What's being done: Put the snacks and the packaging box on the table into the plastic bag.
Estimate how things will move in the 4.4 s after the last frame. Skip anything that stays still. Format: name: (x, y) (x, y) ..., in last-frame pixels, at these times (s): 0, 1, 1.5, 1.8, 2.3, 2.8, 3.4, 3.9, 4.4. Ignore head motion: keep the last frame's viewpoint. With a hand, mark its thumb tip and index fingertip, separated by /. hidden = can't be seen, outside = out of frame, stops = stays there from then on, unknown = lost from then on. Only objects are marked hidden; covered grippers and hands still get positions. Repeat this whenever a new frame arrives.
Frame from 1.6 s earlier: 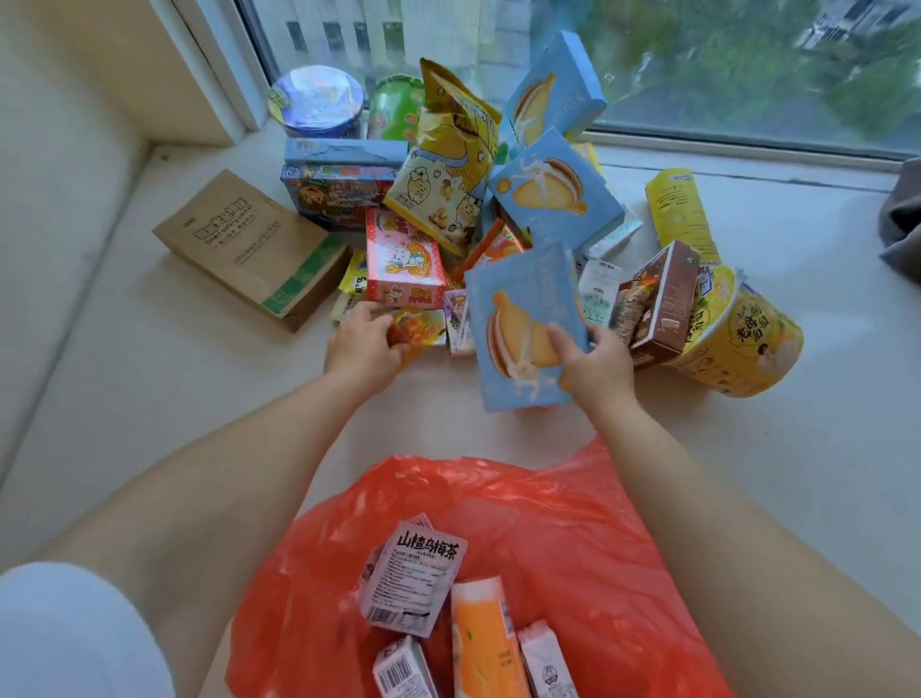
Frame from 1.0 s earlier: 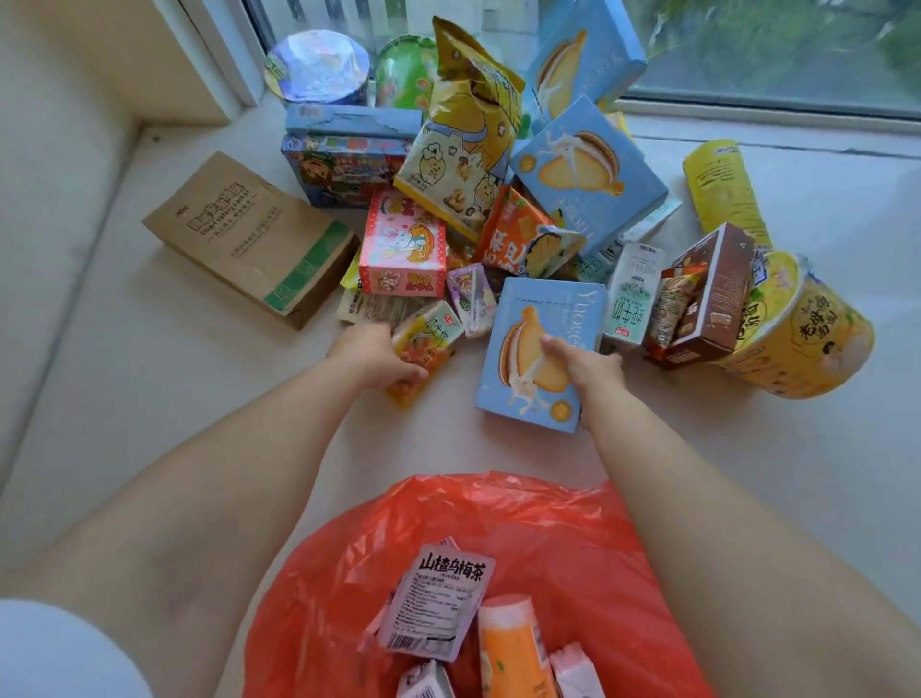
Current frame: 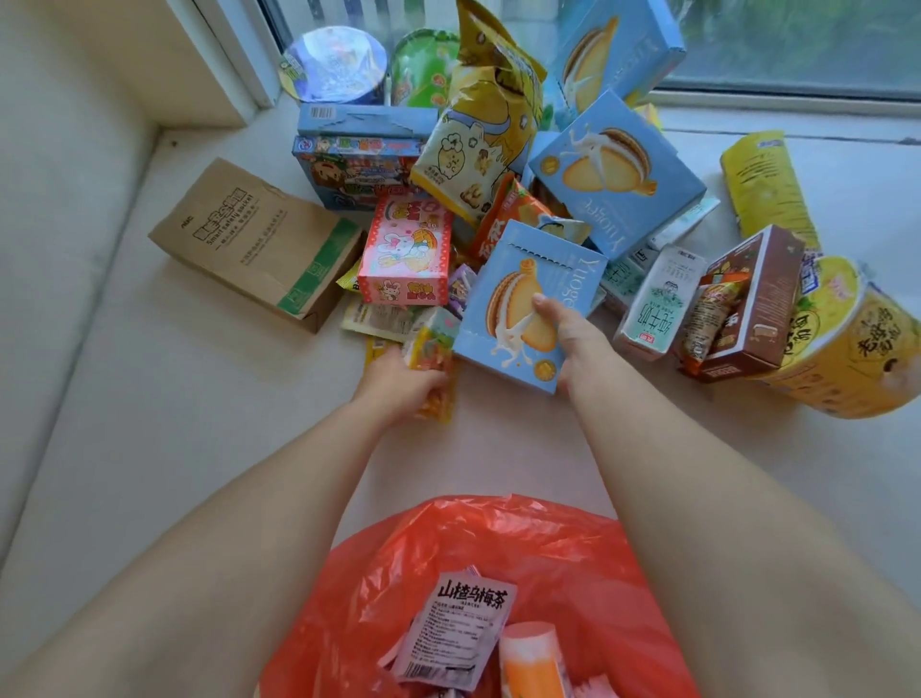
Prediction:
light blue cake box: (528, 307) (518, 305) (516, 320) (564, 315) (663, 566) outside outside outside outside
milk carton with orange snack packet: (430, 357) (471, 298) (458, 314) (476, 317) (554, 576) (549, 683) (562, 677) (536, 679) (500, 681)
left hand: (442, 371)/(412, 358) (494, 294)/(470, 292) (486, 321)/(470, 307) (509, 342)/(504, 314) outside outside outside outside (445, 558)/(435, 510)
right hand: (521, 300)/(539, 317) (526, 269)/(521, 283) (517, 296)/(544, 293) (580, 316)/(617, 290) outside outside outside outside (606, 550)/(588, 510)

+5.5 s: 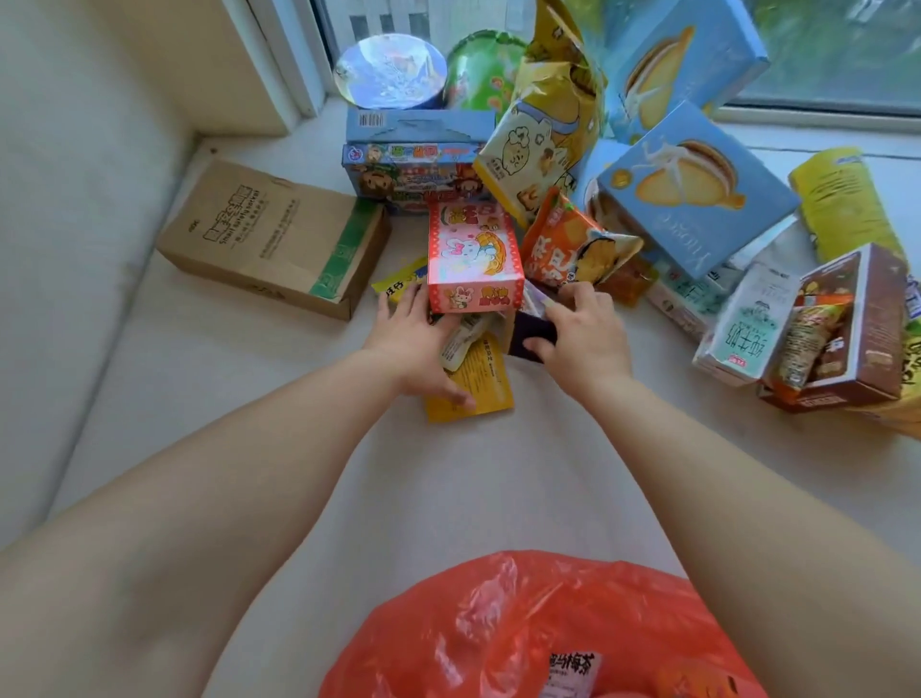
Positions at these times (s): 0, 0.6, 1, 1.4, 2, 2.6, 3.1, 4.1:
bunch of flat yellow snack packets: (458, 345) (456, 375) (441, 394) (444, 395) (411, 387) outside outside outside
small purple box with dark blue packet: (534, 322) (534, 383) (537, 429) (528, 401) (603, 432) (755, 646) (676, 667) outside
left hand: (476, 403)/(464, 295) (473, 447)/(479, 365) (423, 463)/(448, 437) (432, 443)/(447, 434) (395, 426)/(401, 378) outside outside outside
right hand: (527, 333)/(545, 302) (534, 406)/(562, 365) (536, 446)/(562, 412) (515, 426)/(537, 359) (590, 469)/(618, 428) outside outside outside

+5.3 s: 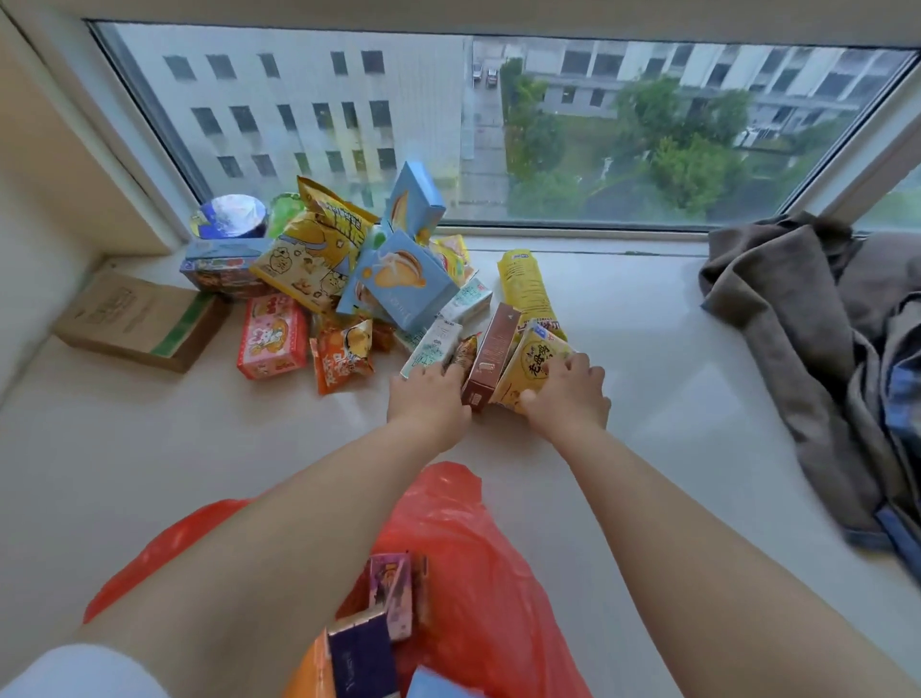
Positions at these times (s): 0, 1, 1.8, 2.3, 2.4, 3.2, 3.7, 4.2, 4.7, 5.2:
brown biscuit box: (491, 354) (490, 347) (453, 353) (332, 482) (314, 518) (335, 673) (344, 679) stops
yellow instant noodle cup: (535, 370) (541, 379) (511, 418) (421, 588) (406, 625) (439, 610) (230, 667) outside outside outside
red plastic bag: (389, 597) (389, 597) (389, 597) (389, 597) (389, 597) (389, 597) (411, 621) (396, 621) (399, 621) (375, 650)
left hand: (468, 397)/(455, 369) (486, 384)/(456, 348) (448, 398)/(406, 359) (315, 555)/(269, 485) (292, 596)/(249, 521) outside/(306, 601) (131, 688)/(77, 674) outside outside/(103, 658) outside
right hand: (531, 387)/(550, 361) (509, 372)/(557, 345) (498, 418)/(548, 377) (415, 622)/(461, 520) (395, 670)/(439, 554) (398, 614)/(450, 538) (230, 690)/(308, 579) outside/(140, 695) outside/(151, 680) outside/(212, 638)

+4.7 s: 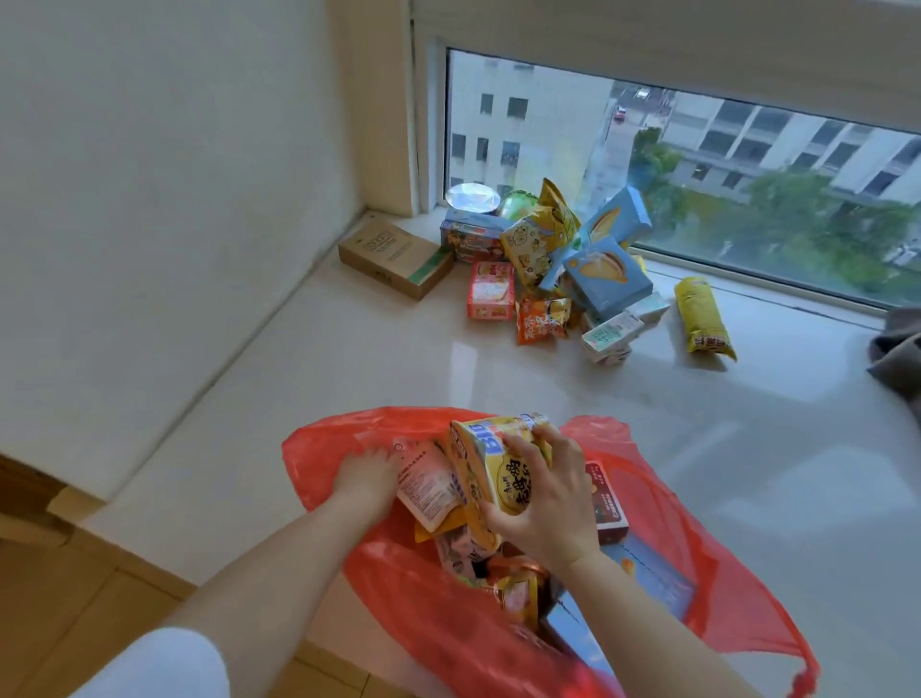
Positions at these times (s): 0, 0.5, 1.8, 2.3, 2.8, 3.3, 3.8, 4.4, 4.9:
yellow instant noodle cup: (499, 468) (527, 471) (396, 545) stops
red plastic bag: (525, 547) (524, 547) (491, 512) (533, 529) (538, 540) (553, 547) (565, 572) (575, 574) (553, 565)
left hand: (381, 474)/(393, 451) (377, 392)/(378, 426) (425, 305)/(458, 273) (464, 318)/(482, 263) (453, 323)/(467, 273) (373, 361)/(382, 313) (399, 428)/(372, 381) (345, 533)/(369, 488) (410, 468)/(431, 439)
right hand: (480, 498)/(503, 437) (523, 484)/(545, 425) (711, 575)/(712, 567) (849, 629)/(840, 619) (529, 673)/(514, 630) (549, 687)/(532, 680) (592, 653)/(567, 679) (566, 689)/outside (577, 480)/(588, 425)

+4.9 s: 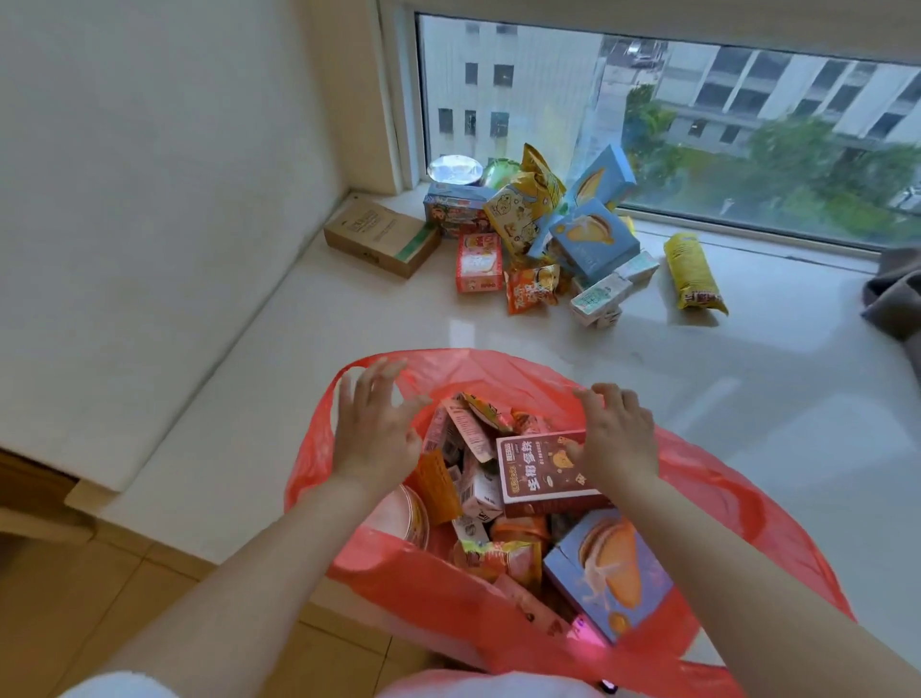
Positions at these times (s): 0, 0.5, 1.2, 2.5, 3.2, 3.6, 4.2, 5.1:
red plastic bag: (547, 518) (506, 494) (533, 518) stops
small orange snack bag: (532, 288) (532, 288) (539, 287) (539, 319) (492, 295) (476, 398) (476, 432) (500, 461)
white and green milk cartons: (600, 299) (600, 299) (599, 301) (577, 325) (554, 311) (527, 409) (558, 460) (584, 575)
left hand: (403, 437)/(421, 407) (476, 327)/(477, 322) (539, 286)/(537, 250) (543, 320)/(537, 306) (510, 320)/(481, 287) (481, 426)/(465, 384) (466, 441)/(454, 398) (508, 461)/(502, 422)
right hand: (566, 437)/(575, 384) (615, 345)/(620, 368) (585, 282)/(613, 304) (561, 341)/(594, 330) (528, 341)/(569, 300) (513, 440)/(546, 392) (546, 482)/(580, 439) (611, 619)/(586, 515)

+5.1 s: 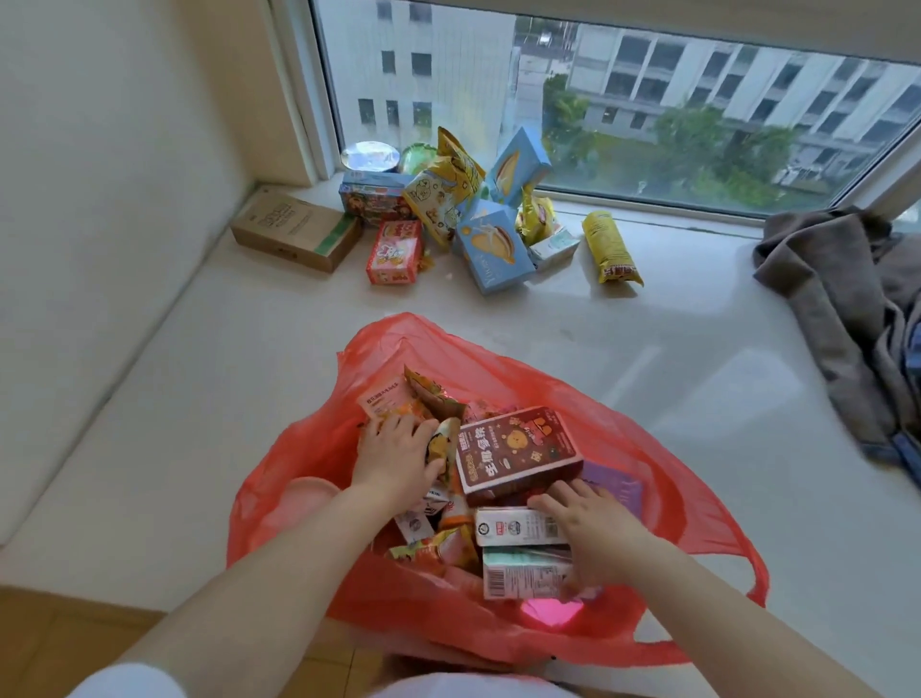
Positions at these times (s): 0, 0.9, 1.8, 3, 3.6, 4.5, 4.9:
red plastic bag: (482, 496) (482, 496) (480, 504) (497, 486) (508, 496) stops
small orange snack bag: (437, 449) (425, 455) (459, 414) (459, 414) (459, 414) hidden hidden
white and green milk cartons: (524, 550) (490, 560) (508, 578) (551, 532) (551, 532) hidden hidden
pink cartoon snack box: (394, 252) (394, 252) (394, 252) (394, 252) (394, 252) (395, 248) (402, 274)
light blue cake box: (495, 250) (495, 250) (495, 250) (495, 250) (495, 250) (494, 251) (510, 274)
left hand: (445, 448)/(437, 410) (436, 457)/(435, 424) (445, 543)/(456, 539) (545, 504)/(541, 510) (433, 434)/(432, 397) (408, 250)/(401, 242) (406, 242)/(373, 233)
right hand: (556, 587)/(526, 490) (537, 552)/(523, 522) (544, 560)/(534, 532) (712, 436)/(710, 436) (556, 396)/(557, 353) (468, 251)/(479, 238) (480, 250)/(523, 237)

